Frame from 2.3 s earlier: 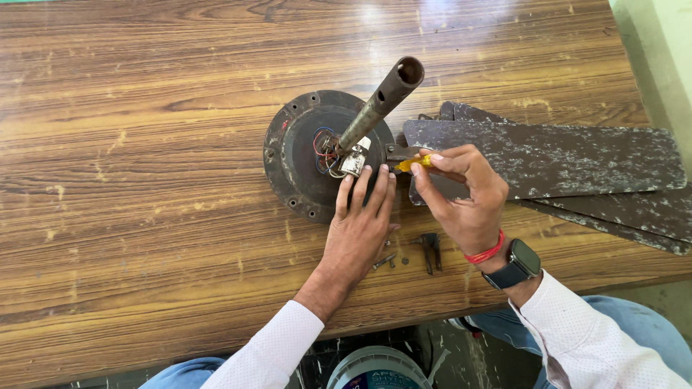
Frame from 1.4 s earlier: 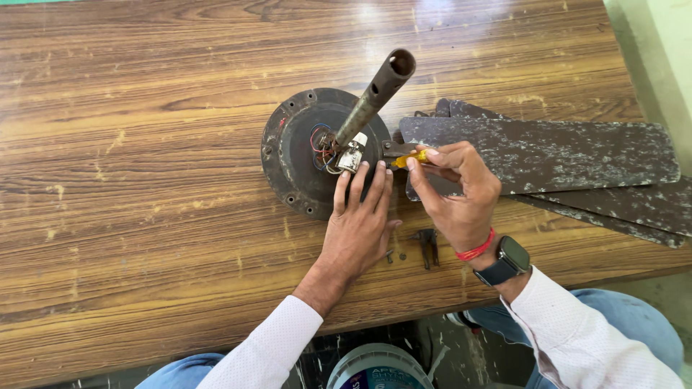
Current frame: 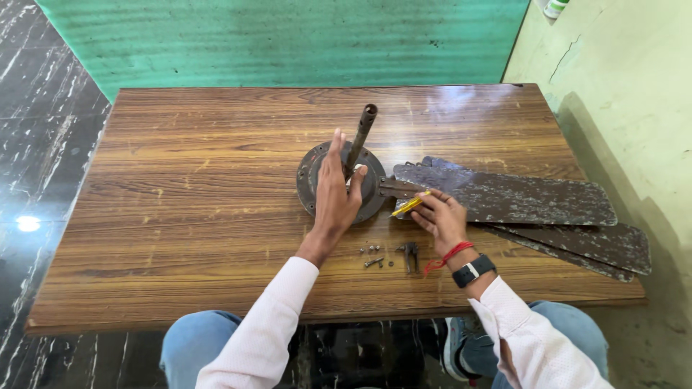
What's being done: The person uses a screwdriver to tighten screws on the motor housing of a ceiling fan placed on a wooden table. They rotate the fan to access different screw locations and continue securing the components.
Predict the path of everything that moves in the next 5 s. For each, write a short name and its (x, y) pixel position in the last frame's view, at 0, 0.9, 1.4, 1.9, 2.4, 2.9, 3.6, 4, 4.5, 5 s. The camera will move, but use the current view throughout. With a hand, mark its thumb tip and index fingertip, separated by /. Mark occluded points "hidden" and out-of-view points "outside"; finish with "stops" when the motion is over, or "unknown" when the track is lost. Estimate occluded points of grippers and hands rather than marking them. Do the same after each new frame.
yellow-handled screwdriver: (409, 205) (413, 209) (422, 225) (424, 234) (408, 204) (409, 204) (410, 200) (411, 197) (408, 205) (410, 199)
brown speckled fan blade: (503, 198) (495, 179) (460, 87) (376, 62) (349, 60) (347, 66) (321, 69) (285, 76) (279, 82) (245, 86)
left hand: (362, 168)/(340, 138) (352, 157)/(349, 148) (354, 160)/(344, 155) (366, 161)/(350, 160) (365, 167)/(355, 157) (359, 168)/(354, 161) (362, 171)/(356, 162) (361, 172)/(354, 160) (357, 178)/(350, 154) (355, 177)/(348, 158)
right hand: (424, 195)/(430, 191) (427, 198)/(429, 194) (416, 200)/(410, 199) (405, 201)/(396, 196) (390, 204)/(393, 192) (390, 205)/(393, 196) (394, 200)/(395, 189) (393, 192)/(394, 185) (390, 203)/(393, 191) (391, 194)/(393, 187)

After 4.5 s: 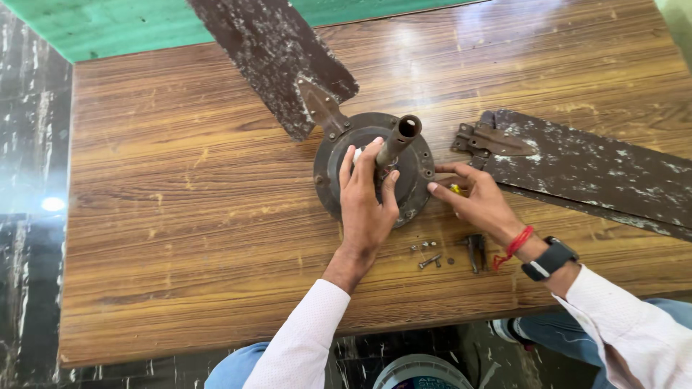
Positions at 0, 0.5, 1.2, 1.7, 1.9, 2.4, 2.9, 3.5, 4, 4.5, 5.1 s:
yellow-handled screwdriver: (455, 189) (459, 183) (461, 183) (454, 190) (447, 200) (462, 184) (502, 149) (458, 183) stops
brown speckled fan blade: (268, 50) (223, 64) (204, 93) (241, 70) (289, 65) (320, 60) (323, 72) stops
brown speckled fan blade: (595, 170) (595, 170) (595, 170) (595, 170) (595, 170) (595, 170) (618, 182) (582, 195) stops
left hand: (392, 172)/(381, 144) (389, 171)/(378, 149) (393, 178)/(370, 148) (400, 187)/(381, 145) (404, 191)/(377, 142) stops
right hand: (433, 190)/(434, 172) (434, 179)/(433, 166) (434, 182)/(431, 167) (429, 196)/(430, 160) (422, 209)/(426, 168) (440, 190)/(439, 175) (472, 161)/(483, 129) (431, 202)/(435, 170) (425, 200)/(431, 166) stops

